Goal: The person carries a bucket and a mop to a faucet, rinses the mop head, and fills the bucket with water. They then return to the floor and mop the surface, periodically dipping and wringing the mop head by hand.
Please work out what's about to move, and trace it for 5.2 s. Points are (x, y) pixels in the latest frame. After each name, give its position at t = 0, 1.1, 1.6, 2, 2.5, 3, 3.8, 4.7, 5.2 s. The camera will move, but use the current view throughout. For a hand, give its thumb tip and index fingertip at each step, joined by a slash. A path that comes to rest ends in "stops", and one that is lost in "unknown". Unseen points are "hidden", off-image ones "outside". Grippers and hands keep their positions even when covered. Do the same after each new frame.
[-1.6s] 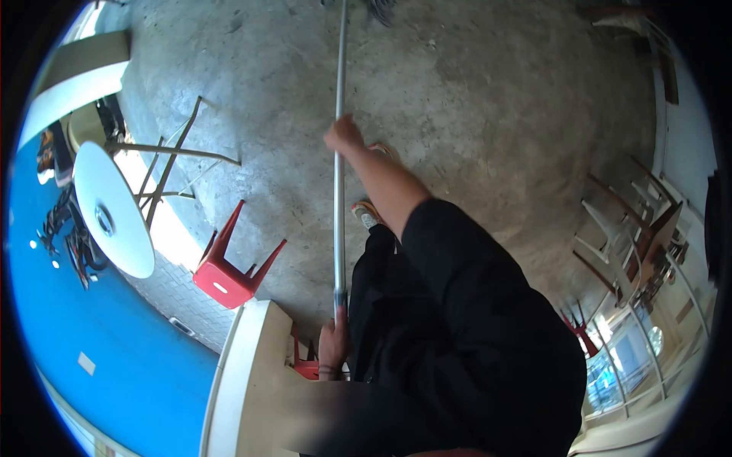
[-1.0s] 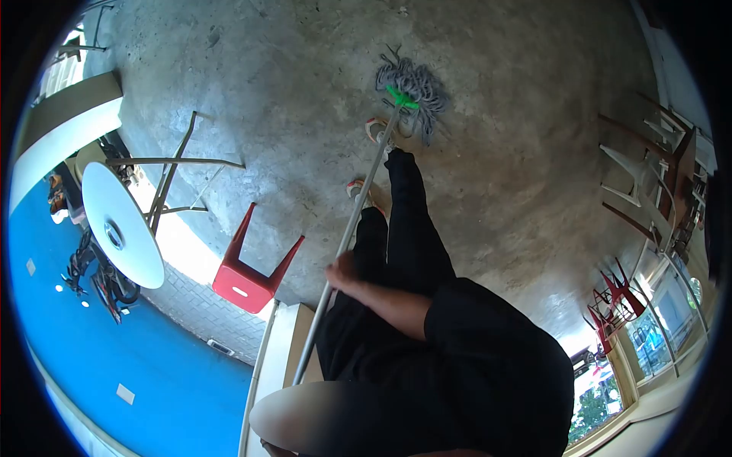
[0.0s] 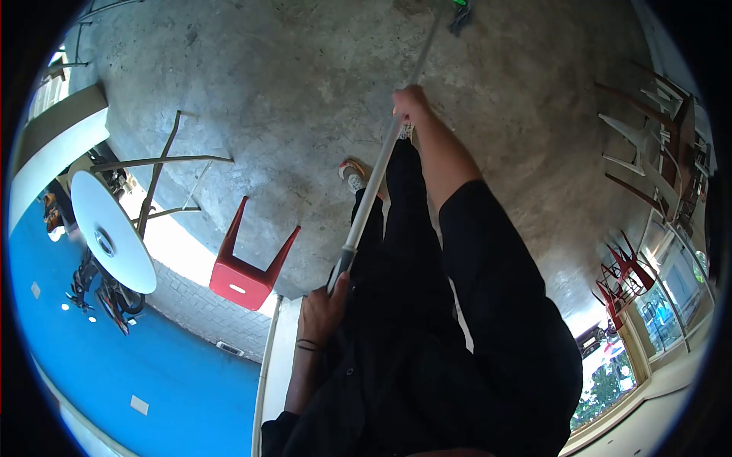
string mop with green clamp and metal handle: (398, 120) (391, 179) (420, 197) (431, 233) (411, 239) (325, 203) (446, 282) (388, 410) outside
left hand: (335, 286)/(325, 301) (275, 344)/(264, 355) (288, 368)/(279, 386) (316, 400)/(309, 406) (268, 427)/(260, 434) (160, 353)/(162, 354) (394, 338)/(375, 327) unknown
right hand: (387, 110)/(392, 117) (369, 178)/(377, 181) (385, 202)/(392, 204) (399, 233)/(400, 238) (371, 236)/(371, 239) (304, 195)/(311, 198) (456, 245)/(450, 246) (341, 372)/(341, 339) outside

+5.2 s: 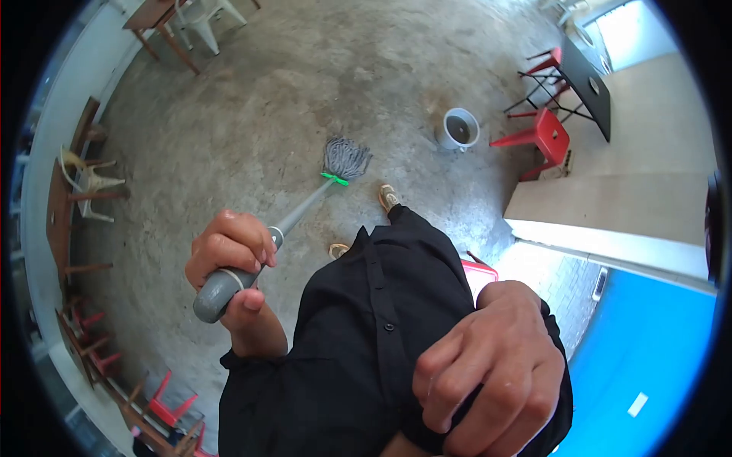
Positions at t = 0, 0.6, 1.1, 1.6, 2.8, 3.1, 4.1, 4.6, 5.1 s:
string mop with green clamp and metal handle: (297, 213) (451, 94) (417, 106) (397, 114) outside outside (278, 446) hidden hidden
light gray plastic bucket: (457, 130) (457, 130) (457, 130) (459, 130) (301, 206) (254, 257) (244, 333) stops
left hand: (259, 304)/(252, 264) (480, 60)/(455, 68) unknown
right hand: (507, 456)/outside (560, 107)/(538, 99) unknown

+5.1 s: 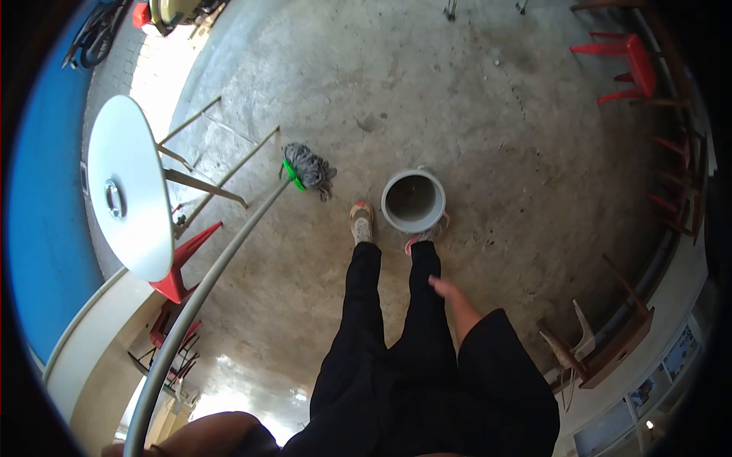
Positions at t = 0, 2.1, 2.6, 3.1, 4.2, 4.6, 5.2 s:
string mop with green clamp and metal handle: hidden outside outside outside (340, 447) (316, 350) (371, 274)

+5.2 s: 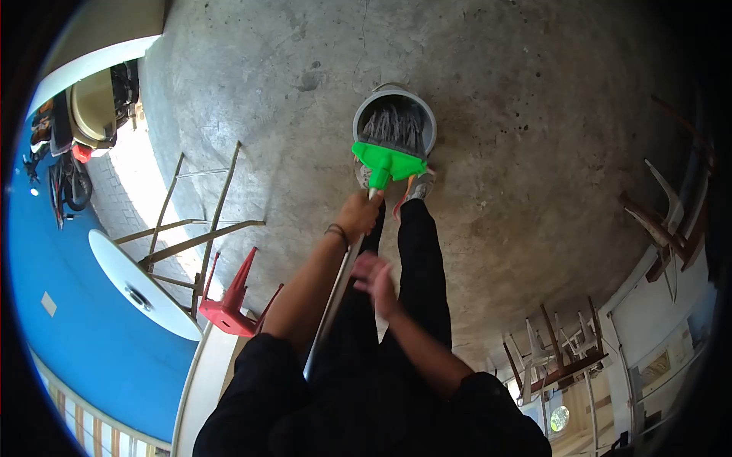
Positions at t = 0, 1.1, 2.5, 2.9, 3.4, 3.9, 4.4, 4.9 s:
string mop with green clamp and metal handle: (352, 251) (389, 232) (390, 243) (391, 257) (370, 299) (217, 359) (83, 266) hidden
left hand: (384, 194)/(380, 206) (358, 168)/(383, 177) (411, 116)/(417, 108) (418, 119)/(407, 130) (328, 253)/(382, 275) (199, 325)/(220, 358) (126, 405)/(124, 380) (72, 392)/(62, 351)
right hand: (392, 258)/(364, 254) (411, 160)/(388, 144) (407, 177)/(391, 171) (410, 177)/(393, 169) (412, 155)/(367, 156) (346, 125)/(267, 163) (93, 107)/(95, 121) (49, 103)/(49, 106)

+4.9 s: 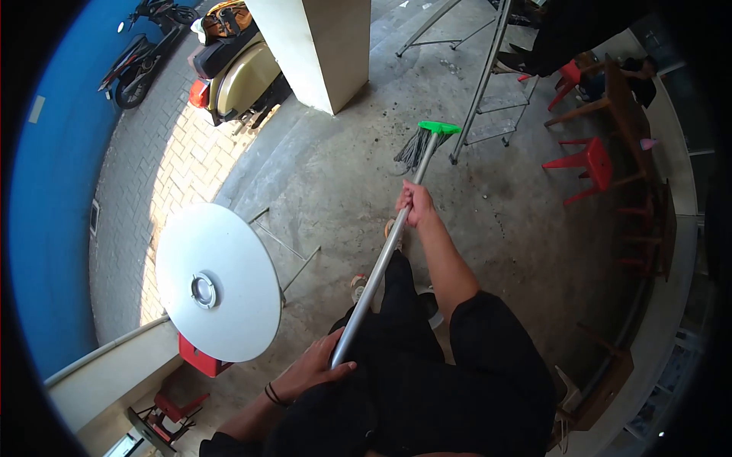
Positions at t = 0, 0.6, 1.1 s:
string mop with green clamp and metal handle: (401, 217) (439, 96) (413, 134)
left hand: (354, 366)/(347, 332) (432, 141)/(424, 144) (376, 227)/(371, 244)
right hand: (404, 179)/(410, 190) (430, 101)/(431, 104) (387, 172)/(396, 179)

